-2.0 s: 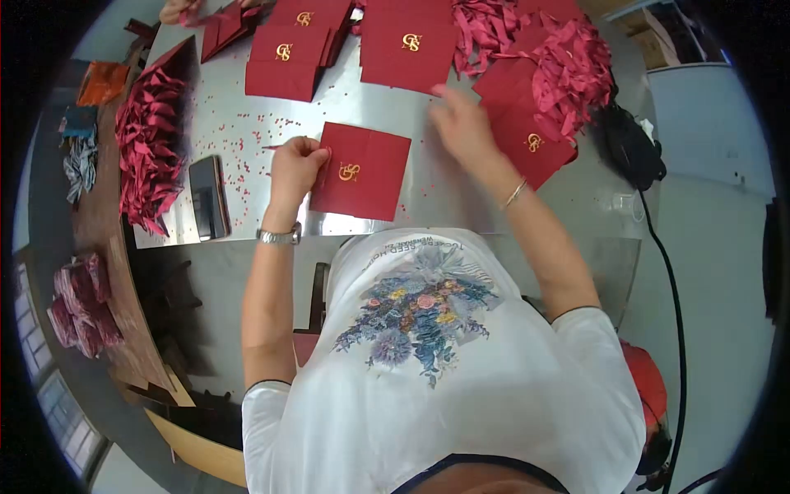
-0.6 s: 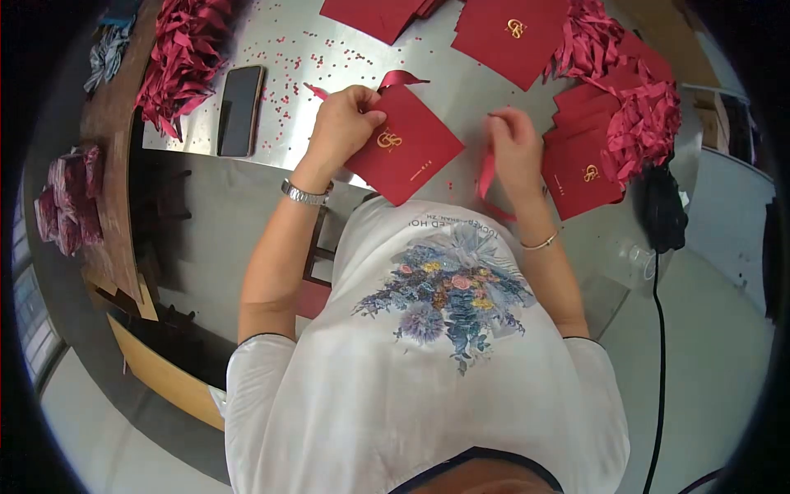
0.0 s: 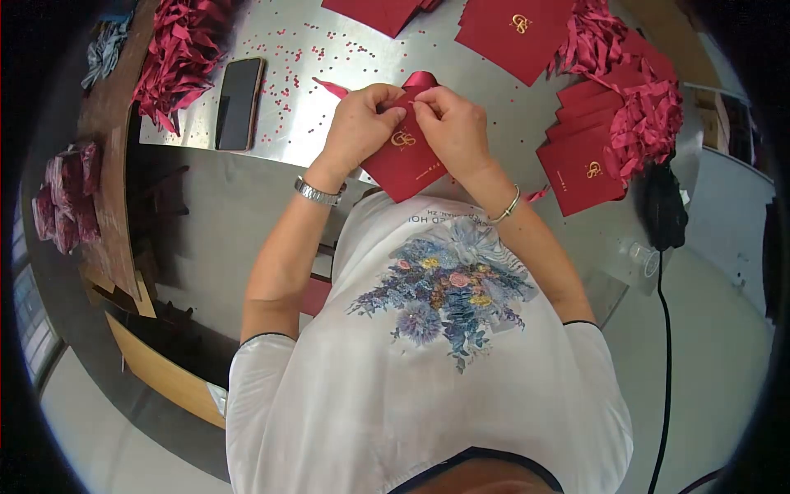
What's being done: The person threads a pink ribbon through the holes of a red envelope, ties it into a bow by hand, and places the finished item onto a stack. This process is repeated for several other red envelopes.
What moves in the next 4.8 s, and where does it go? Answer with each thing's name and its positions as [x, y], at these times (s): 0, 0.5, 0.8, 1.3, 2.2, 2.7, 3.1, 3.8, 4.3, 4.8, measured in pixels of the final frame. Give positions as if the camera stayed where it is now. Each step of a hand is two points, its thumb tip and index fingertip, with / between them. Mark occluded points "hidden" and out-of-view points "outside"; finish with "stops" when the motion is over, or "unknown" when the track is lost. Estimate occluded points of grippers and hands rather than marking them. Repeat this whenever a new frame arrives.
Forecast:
red envelope with gold logo: [406, 144] [406, 145] [407, 145] [409, 147] [418, 147] [422, 148] [422, 149] [424, 155] [422, 147] [419, 141]
pink satin ribbon: [474, 185] [469, 186] [466, 183] [463, 184] [463, 169] [466, 178] [466, 183] [472, 186] [472, 172] [448, 120]
left hand: [400, 110]/[401, 99] [404, 112]/[403, 101] [404, 113]/[405, 102] [407, 112]/[413, 102] [416, 110]/[430, 98] [423, 113]/[432, 95] [426, 118]/[430, 107] [428, 117]/[431, 105] [431, 108]/[432, 109] [350, 70]/[352, 63]
right hand: [417, 103]/[421, 97] [417, 104]/[419, 103] [425, 105]/[426, 103] [428, 106]/[429, 104] [455, 98]/[452, 97] [448, 114]/[450, 109] [446, 113]/[447, 111] [440, 107]/[445, 103] [435, 120]/[441, 99] [436, 132]/[452, 86]

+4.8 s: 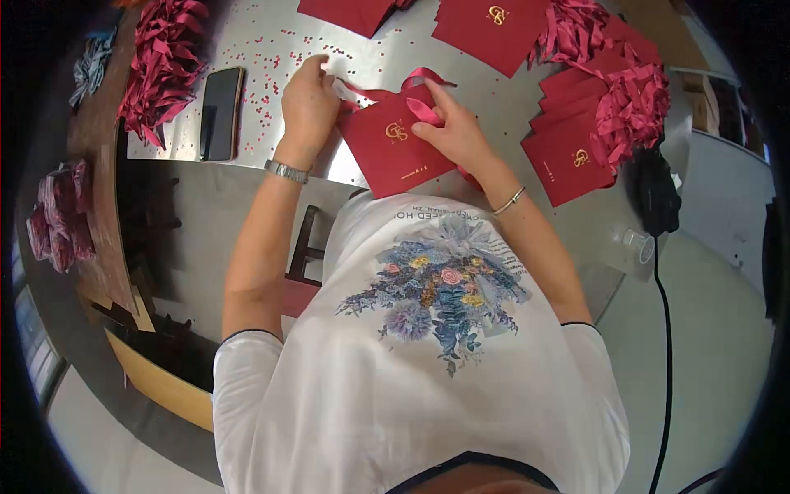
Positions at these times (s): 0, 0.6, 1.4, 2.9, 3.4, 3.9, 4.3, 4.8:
pink satin ribbon: [427, 116] [457, 145] [424, 142] [406, 132] [392, 123] [423, 107] [420, 108] [401, 136]
left hand: [326, 73]/[328, 66] [362, 122]/[369, 109] [364, 135]/[361, 123] [362, 131]/[366, 116] [361, 132]/[369, 116] [367, 123]/[374, 112] [359, 118]/[368, 115] [352, 115]/[356, 114]
right hand: [416, 129]/[430, 83] [479, 191]/[479, 150] [436, 168]/[427, 164] [377, 131]/[380, 137] [374, 130]/[379, 135] [380, 123]/[391, 127] [378, 129]/[390, 134] [407, 170]/[416, 164]

